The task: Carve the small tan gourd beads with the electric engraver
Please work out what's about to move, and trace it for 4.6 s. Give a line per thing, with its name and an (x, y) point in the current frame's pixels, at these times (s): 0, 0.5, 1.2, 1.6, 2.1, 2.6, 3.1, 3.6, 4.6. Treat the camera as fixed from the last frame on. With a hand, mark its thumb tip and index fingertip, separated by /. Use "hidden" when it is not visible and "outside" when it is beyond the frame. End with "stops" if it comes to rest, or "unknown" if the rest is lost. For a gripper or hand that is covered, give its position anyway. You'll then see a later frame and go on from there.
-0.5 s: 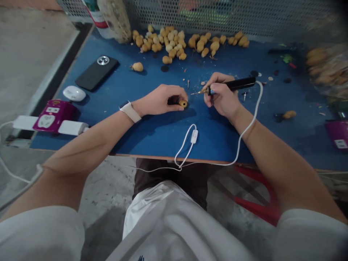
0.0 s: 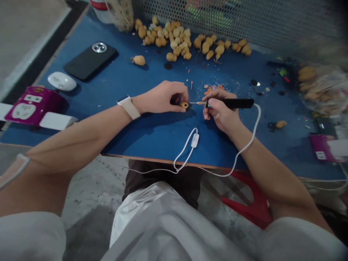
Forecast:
black electric engraver: (227, 103) (220, 105) (219, 106) (219, 104) (220, 105) (221, 105) (225, 103) (237, 96) (242, 91)
small tan gourd bead: (184, 105) (182, 104) (183, 104) (183, 103) (183, 103) (183, 103) (183, 103) (182, 103) (177, 92)
left hand: (183, 111)/(183, 106) (181, 107)/(180, 105) (183, 107)/(182, 106) (183, 107)/(182, 107) (182, 108)/(182, 106) (182, 108)/(181, 106) (182, 108)/(181, 107) (180, 106)/(179, 105) (177, 98)/(179, 95)
right hand: (203, 97)/(205, 102) (197, 102)/(198, 103) (198, 101)/(198, 103) (199, 101)/(199, 102) (199, 101)/(199, 102) (201, 101)/(201, 103) (206, 97)/(206, 102) (219, 86)/(222, 99) (222, 79)/(230, 94)

